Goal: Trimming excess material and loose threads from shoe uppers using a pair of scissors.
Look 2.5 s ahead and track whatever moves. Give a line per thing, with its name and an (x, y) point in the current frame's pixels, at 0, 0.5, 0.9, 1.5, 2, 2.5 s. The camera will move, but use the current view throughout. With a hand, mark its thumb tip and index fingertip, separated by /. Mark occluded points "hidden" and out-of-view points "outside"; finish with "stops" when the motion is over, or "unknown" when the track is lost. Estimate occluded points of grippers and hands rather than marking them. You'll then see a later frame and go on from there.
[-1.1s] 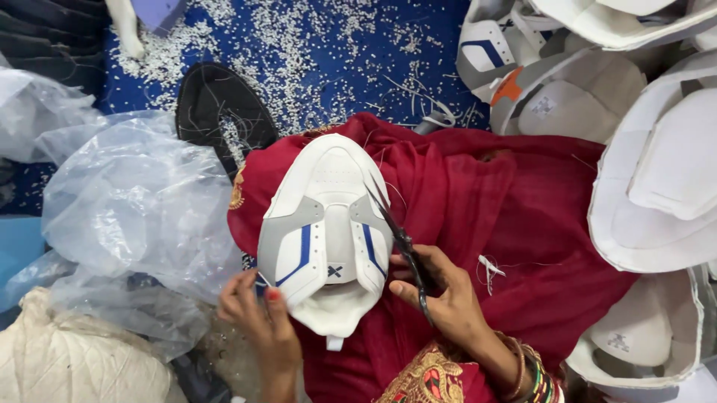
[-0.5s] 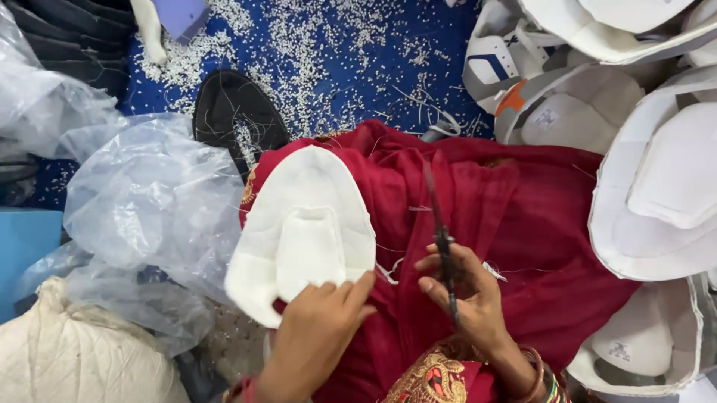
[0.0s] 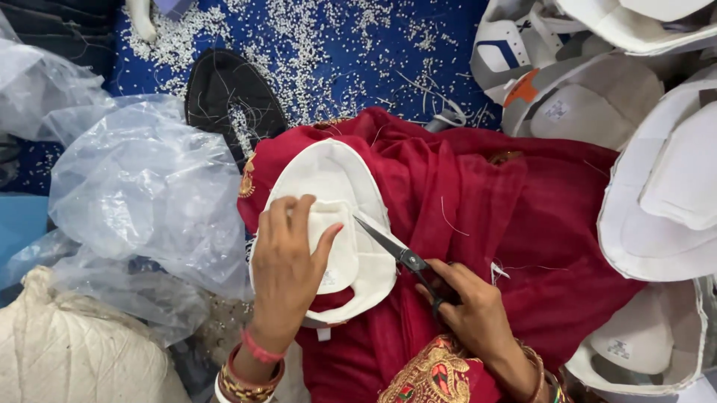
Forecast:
black-handled scissors: (410, 260) (406, 258) (398, 249) (389, 246) (389, 248) (383, 257)
left hand: (339, 225)/(312, 201) (342, 201)/(339, 194) (343, 208)/(340, 200) (334, 205)/(331, 198) (211, 222)/(141, 212) (283, 235)/(282, 223)
right hand: (424, 291)/(430, 259) (438, 295)/(428, 256) (439, 286)/(419, 245) (428, 276)/(410, 243) (426, 282)/(408, 244) (422, 282)/(406, 250)

